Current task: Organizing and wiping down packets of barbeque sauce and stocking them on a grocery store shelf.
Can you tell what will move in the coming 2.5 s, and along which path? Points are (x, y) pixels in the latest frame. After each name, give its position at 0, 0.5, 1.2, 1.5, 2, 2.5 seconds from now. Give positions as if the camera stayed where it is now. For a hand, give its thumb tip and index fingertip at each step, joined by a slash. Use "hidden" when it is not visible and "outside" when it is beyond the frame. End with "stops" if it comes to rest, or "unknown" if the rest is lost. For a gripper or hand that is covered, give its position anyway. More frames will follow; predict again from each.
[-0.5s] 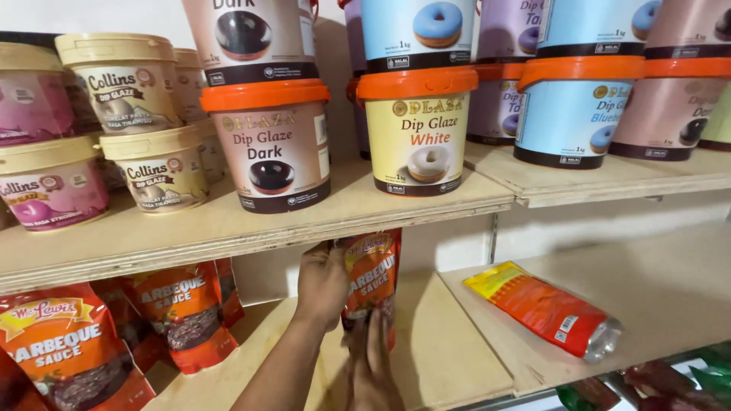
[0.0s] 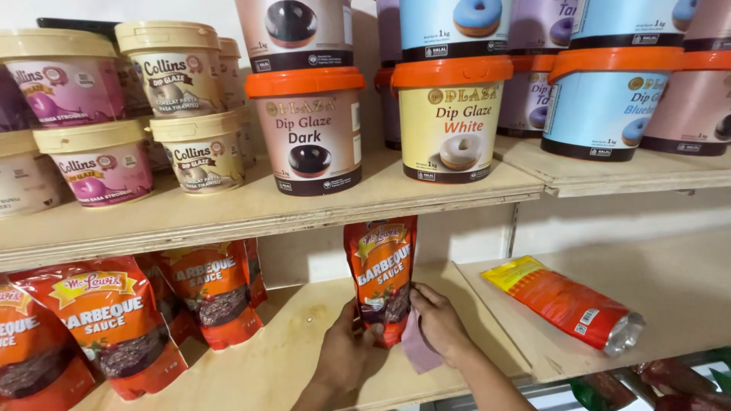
red barbeque sauce pouch: (383, 277) (310, 288) (229, 305) (227, 303) (229, 302) (202, 295)
pink cleaning cloth: (418, 345) (356, 358) (269, 360) (265, 360) (277, 354) (383, 312)
left hand: (378, 326)/(371, 296) (287, 318)/(297, 310) (206, 333)/(203, 323) (208, 346)/(206, 325) (235, 344)/(230, 331) (352, 350)/(335, 328)
right hand: (412, 292)/(400, 288) (350, 314)/(351, 321) (269, 326)/(268, 329) (262, 327)/(262, 326) (286, 336)/(285, 315) (402, 335)/(371, 310)

